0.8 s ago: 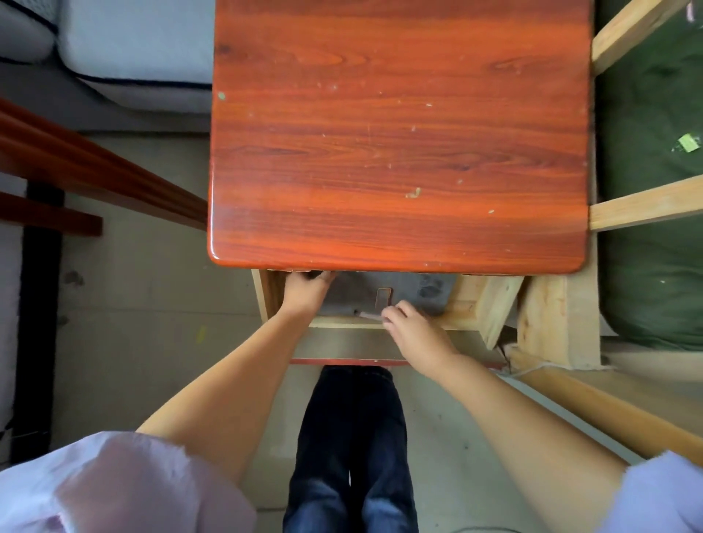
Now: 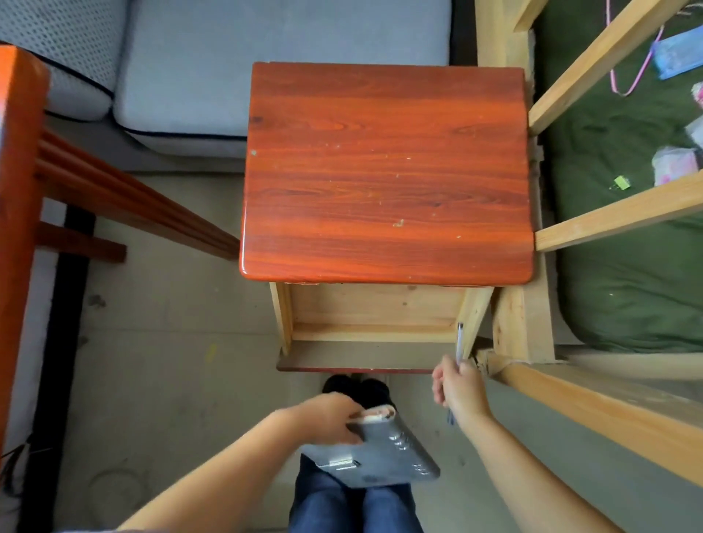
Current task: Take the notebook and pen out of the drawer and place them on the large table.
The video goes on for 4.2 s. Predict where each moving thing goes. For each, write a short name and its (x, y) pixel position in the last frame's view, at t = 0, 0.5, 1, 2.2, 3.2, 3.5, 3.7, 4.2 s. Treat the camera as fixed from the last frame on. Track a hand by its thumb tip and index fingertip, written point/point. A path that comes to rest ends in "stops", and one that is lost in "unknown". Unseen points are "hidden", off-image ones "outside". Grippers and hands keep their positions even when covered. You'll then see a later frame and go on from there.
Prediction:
gray ring-bound notebook: (371, 451) (374, 408) (361, 392) (111, 352) hidden outside outside outside
slim pen: (456, 368) (424, 379) (446, 378) (245, 163) hidden outside outside outside
left hand: (357, 437)/(352, 434) (354, 406)/(359, 401) (349, 392)/(365, 378) (41, 394)/(58, 359) unknown
right hand: (448, 362)/(435, 380) (417, 380)/(422, 369) (438, 366)/(429, 355) (214, 122)/(149, 147) unknown

